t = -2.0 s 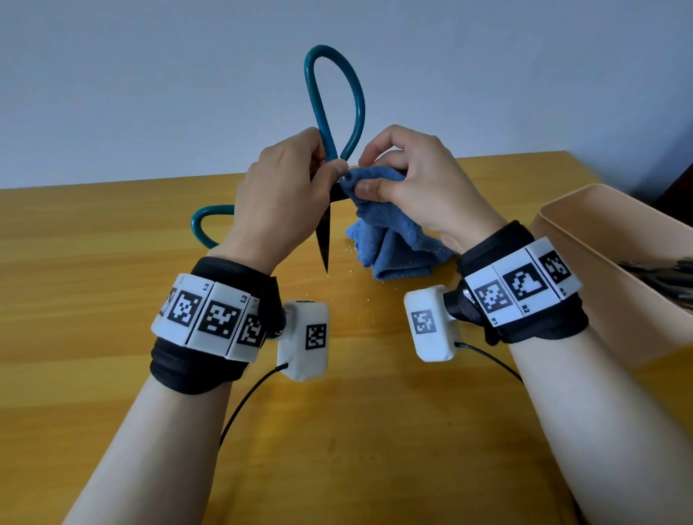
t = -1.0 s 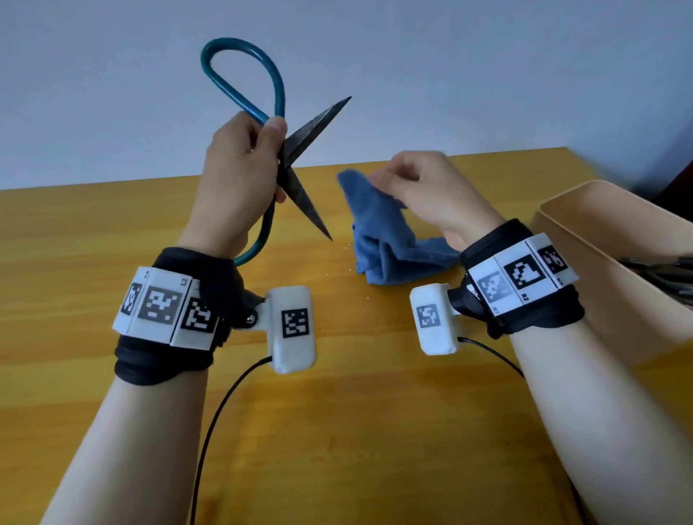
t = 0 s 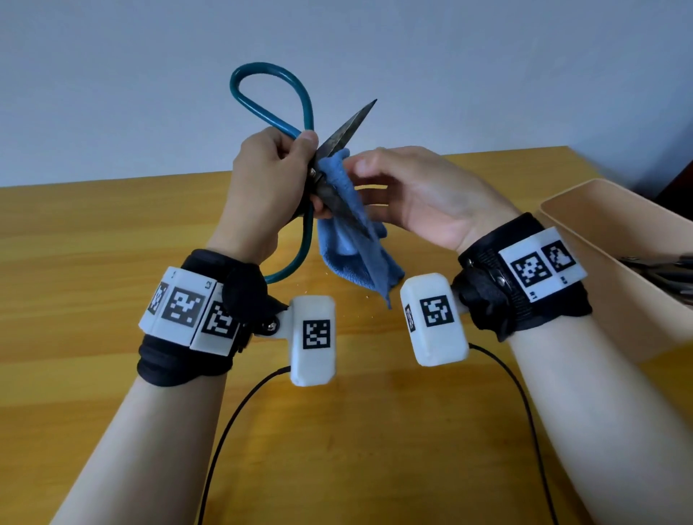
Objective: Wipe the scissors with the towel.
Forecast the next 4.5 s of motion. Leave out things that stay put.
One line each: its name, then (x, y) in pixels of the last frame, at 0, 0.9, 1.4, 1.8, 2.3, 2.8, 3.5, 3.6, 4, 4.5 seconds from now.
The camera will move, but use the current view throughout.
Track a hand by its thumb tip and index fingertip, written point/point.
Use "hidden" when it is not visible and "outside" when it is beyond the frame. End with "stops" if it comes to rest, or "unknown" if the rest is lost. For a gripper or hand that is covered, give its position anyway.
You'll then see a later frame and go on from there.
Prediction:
teal-handled scissors: (314, 171) (330, 153) (319, 148) (324, 154) (327, 153) (314, 153) (297, 128) (313, 134) (340, 137) (336, 133)
blue towel: (353, 233) (373, 231) (369, 230) (379, 227) (370, 229) (369, 221) (361, 208) (362, 210) (373, 202) (373, 199)
left hand: (308, 128)/(311, 151) (338, 151)/(324, 141) (328, 146)/(313, 139) (331, 156)/(322, 150) (333, 160)/(329, 164) (320, 158)/(315, 165) (296, 128)/(286, 127) (314, 133)/(302, 131) (350, 143)/(331, 152) (345, 137)/(318, 151)
right hand: (353, 175)/(330, 185) (358, 173)/(348, 181) (339, 170)/(351, 192) (356, 181)/(356, 191) (330, 186)/(337, 183) (356, 161)/(354, 182) (375, 181)/(358, 158) (366, 175)/(355, 158) (367, 156)/(360, 154) (376, 160)/(369, 144)

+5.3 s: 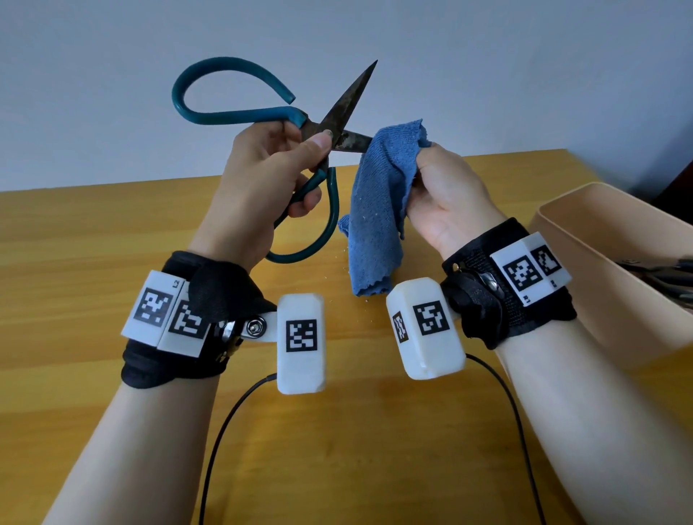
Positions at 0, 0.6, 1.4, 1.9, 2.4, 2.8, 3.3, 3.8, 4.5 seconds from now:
teal-handled scissors: (322, 133) (314, 157) (318, 153) (323, 151) (312, 147) (295, 140) (288, 157) (320, 189) (332, 193)
blue towel: (381, 206) (382, 217) (371, 227) (366, 226) (365, 227) (359, 233) (386, 205) (371, 231) (375, 233)
left hand: (326, 137)/(302, 146) (324, 158)/(301, 165) (321, 156)/(305, 159) (327, 154)/(313, 157) (314, 147)/(298, 154) (299, 140)/(287, 148) (288, 159)/(279, 164) (322, 193)/(315, 194) (336, 200)/(327, 200)
right hand: (398, 163)/(392, 140) (366, 175)/(353, 174) (353, 183)/(338, 185) (341, 172)/(337, 185) (350, 169)/(343, 183) (340, 182)/(350, 200) (411, 127)/(398, 145) (344, 183)/(335, 177) (346, 196)/(351, 192)

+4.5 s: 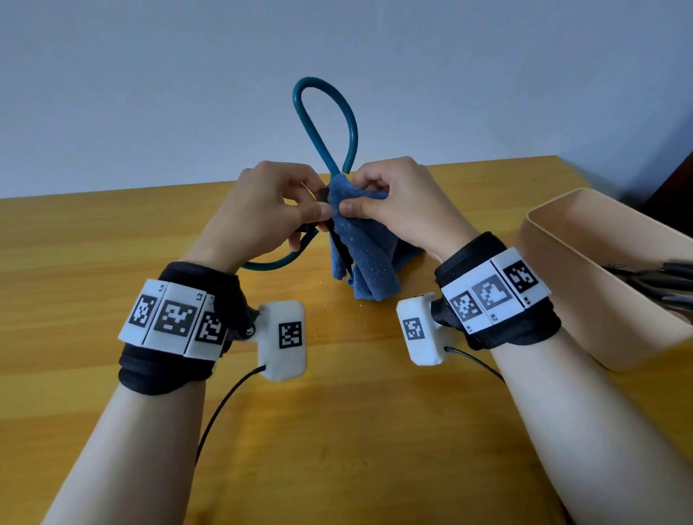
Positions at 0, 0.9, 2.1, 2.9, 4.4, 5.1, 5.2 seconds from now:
teal-handled scissors: (326, 199) (327, 201) (325, 196) (311, 188) (288, 147) (341, 146) (345, 153)
blue towel: (368, 238) (368, 242) (369, 241) (373, 221) (382, 267) stops
left hand: (330, 206)/(321, 206) (328, 206)/(318, 205) (329, 201)/(326, 201) (312, 190)/(309, 193) (285, 148)/(281, 158) (273, 185)/(287, 196) (256, 205)/(273, 199)
right hand: (340, 202)/(345, 198) (353, 201)/(342, 196) (345, 194)/(348, 200) (359, 170)/(367, 185) (347, 211)/(348, 214) (392, 175)/(384, 198) (397, 182)/(389, 206)

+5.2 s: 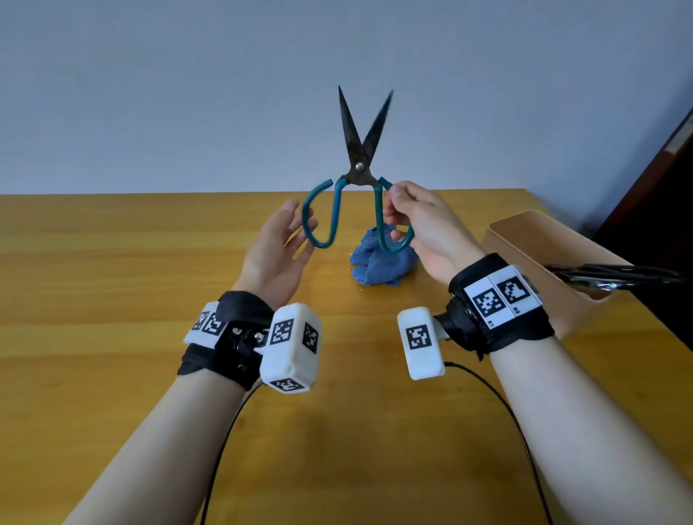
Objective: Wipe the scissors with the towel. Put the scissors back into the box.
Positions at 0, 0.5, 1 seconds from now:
teal-handled scissors: (360, 171) (360, 205) (488, 196)
left hand: (293, 204)/(303, 202) (333, 238)/(340, 233) (463, 228)/(467, 225)
right hand: (394, 194)/(388, 208) (390, 215)/(386, 235) (531, 191)/(523, 172)

